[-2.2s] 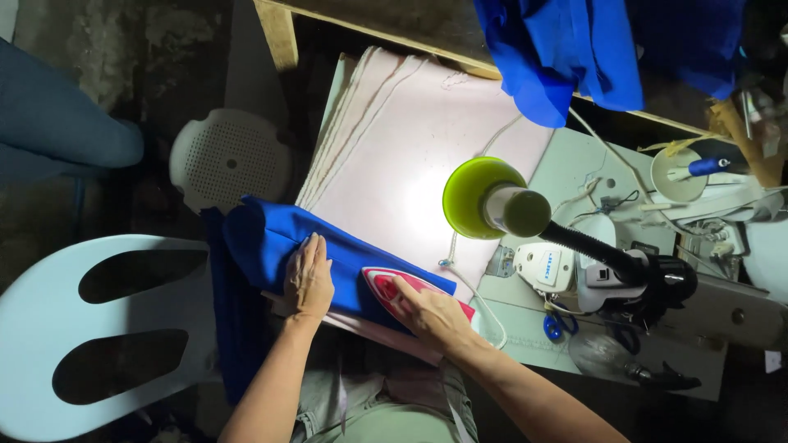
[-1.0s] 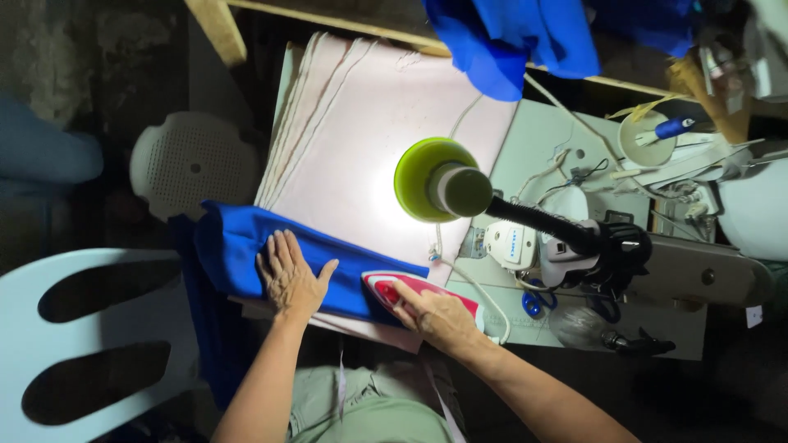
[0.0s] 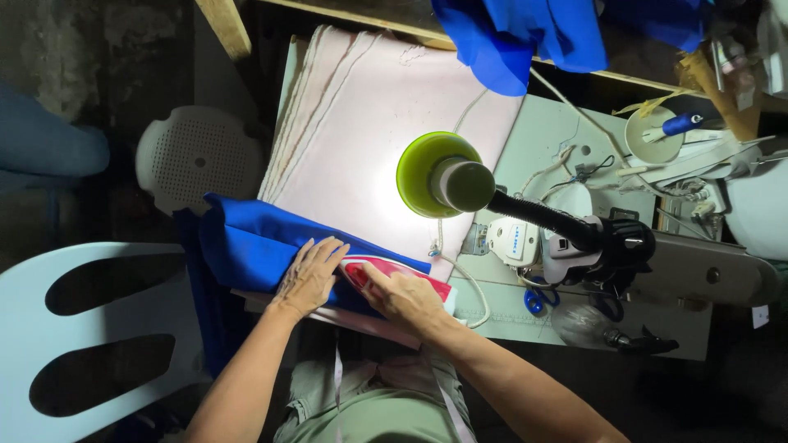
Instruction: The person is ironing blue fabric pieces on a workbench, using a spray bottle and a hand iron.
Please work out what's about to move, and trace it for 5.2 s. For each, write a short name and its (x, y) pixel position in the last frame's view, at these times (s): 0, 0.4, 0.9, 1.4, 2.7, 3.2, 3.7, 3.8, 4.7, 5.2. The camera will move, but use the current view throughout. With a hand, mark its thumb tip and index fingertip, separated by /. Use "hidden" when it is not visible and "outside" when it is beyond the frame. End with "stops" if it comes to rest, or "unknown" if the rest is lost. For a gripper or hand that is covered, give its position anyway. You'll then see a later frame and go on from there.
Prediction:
red and white hand iron: (396, 285) (429, 302) (432, 311) (368, 275) (404, 299) (403, 292) (380, 278) (370, 271) (356, 256) (384, 277)
long folded blue fabric piece: (310, 256) (314, 256) (300, 260) (306, 253) (335, 267) (340, 260) (335, 264) (334, 263) (329, 260) (328, 260)
left hand: (335, 273)/(348, 247) (367, 267)/(351, 239) (385, 282)/(382, 250) (242, 250)/(193, 264) (283, 224)/(267, 195) (275, 216)/(269, 205) (281, 218)/(267, 205) (277, 214)/(265, 203) (297, 241)/(292, 218) (314, 237)/(291, 217)
right hand: (365, 294)/(363, 263) (402, 309)/(400, 282) (430, 306)/(431, 272) (336, 282)/(336, 256) (377, 305)/(380, 276) (370, 299)/(372, 270) (346, 285)/(348, 255) (335, 276)/(338, 248) (323, 263)/(325, 236) (352, 282)/(355, 253)

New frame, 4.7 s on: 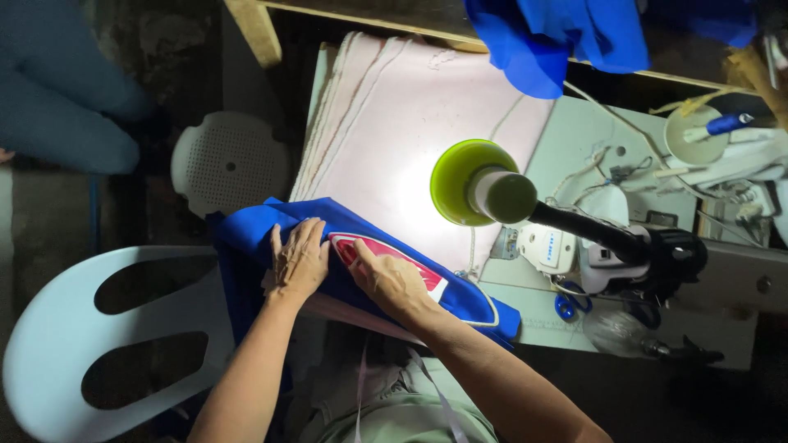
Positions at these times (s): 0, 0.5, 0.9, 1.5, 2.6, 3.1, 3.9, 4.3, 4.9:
red and white hand iron: (388, 263) (416, 284) (426, 292) (405, 278) (409, 281) (429, 295) (462, 317) (401, 280) (390, 276)
long folded blue fabric piece: (359, 266) (358, 265) (360, 263) (361, 266) (364, 267) (367, 264) (384, 277) stops
left hand: (329, 247)/(323, 224) (345, 243)/(322, 223) (362, 262)/(363, 257) (340, 280)/(347, 235) (343, 283)/(341, 224) (367, 257)/(343, 220) (429, 333)/(424, 303) (315, 237)/(302, 207) (305, 235)/(294, 219)
right hand: (356, 271)/(358, 244) (383, 290)/(387, 260) (397, 301)/(399, 272) (373, 288)/(375, 258) (376, 285)/(377, 255) (397, 300)/(400, 271) (458, 310)/(456, 277) (366, 287)/(367, 259) (354, 282)/(357, 253)

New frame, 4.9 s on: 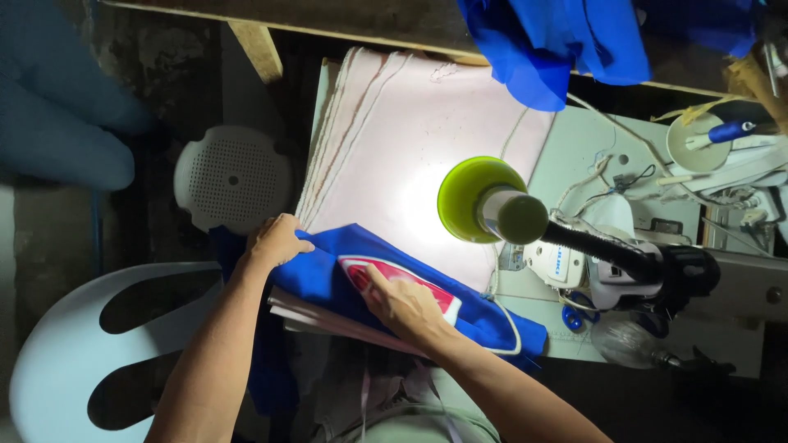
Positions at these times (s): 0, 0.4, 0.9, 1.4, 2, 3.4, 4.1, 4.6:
red and white hand iron: (399, 288) (379, 274) (369, 270) (399, 286) (372, 267) (428, 305) (465, 327) (436, 321)
long folded blue fabric piece: (396, 292) (393, 289) (385, 283) (386, 287) (389, 289) (389, 289) (391, 290) (418, 297)
left hand: (312, 246)/(300, 231) (306, 239)/(297, 230) (255, 235)/(246, 226) (349, 277)/(335, 246) (322, 283)/(293, 260) (316, 309)/(278, 292) (405, 329)/(397, 334) (448, 345)/(439, 344)
right hand: (363, 294)/(366, 265) (342, 278)/(344, 253) (329, 274)/(332, 248) (363, 298)/(364, 267) (335, 275)/(336, 245) (394, 311)/(394, 280) (438, 331)/(441, 304) (414, 314)/(413, 286)

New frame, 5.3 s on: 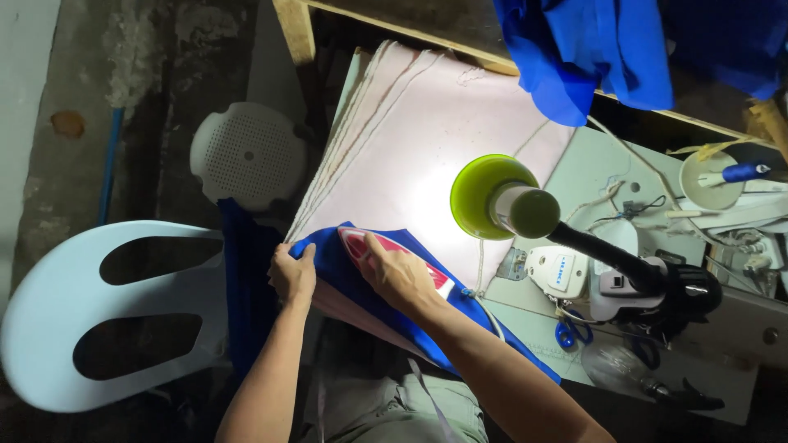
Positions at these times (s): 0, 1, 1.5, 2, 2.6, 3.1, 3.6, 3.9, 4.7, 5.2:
red and white hand iron: (394, 261) (421, 284) (385, 253) (394, 269) (363, 267) (411, 275) (433, 296) (427, 287) (402, 267) (392, 254)
left hand: (312, 245)/(295, 245) (352, 230)/(343, 228) (317, 239)/(304, 239) (273, 257)/(264, 255) (274, 293)/(265, 282) (372, 283)/(364, 245) (356, 238)/(347, 224) (353, 228)/(346, 227) (328, 222)/(328, 233) (328, 224)/(329, 231)
right hand: (362, 264)/(367, 237) (390, 287)/(395, 259) (352, 252)/(358, 225) (362, 278)/(362, 252) (333, 267)/(331, 252) (384, 259)/(397, 239) (401, 296)/(408, 269) (393, 288)/(399, 261) (368, 263)/(375, 239) (359, 252)/(364, 226)

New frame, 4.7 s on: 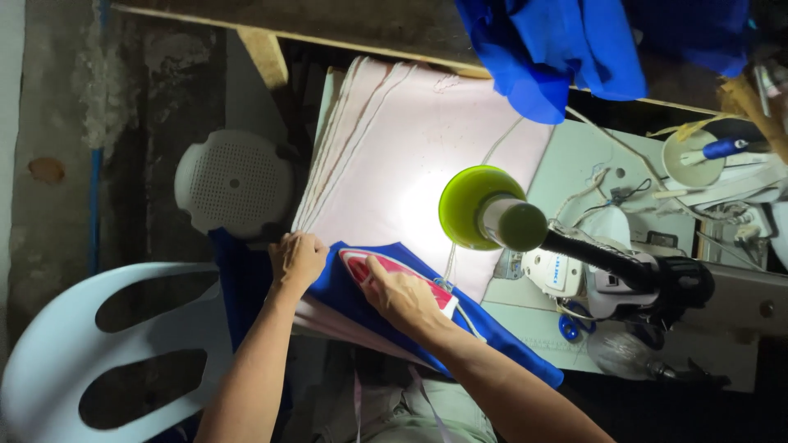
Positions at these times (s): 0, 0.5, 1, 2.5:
red and white hand iron: (398, 283) (386, 271) (417, 296) (411, 296)
left hand: (319, 244)/(321, 254) (319, 246)/(321, 252) (317, 246)/(322, 250) (368, 316)/(361, 315)
right hand: (363, 284)/(367, 258) (352, 274)/(355, 246) (381, 299)/(386, 270) (377, 292)/(384, 273)

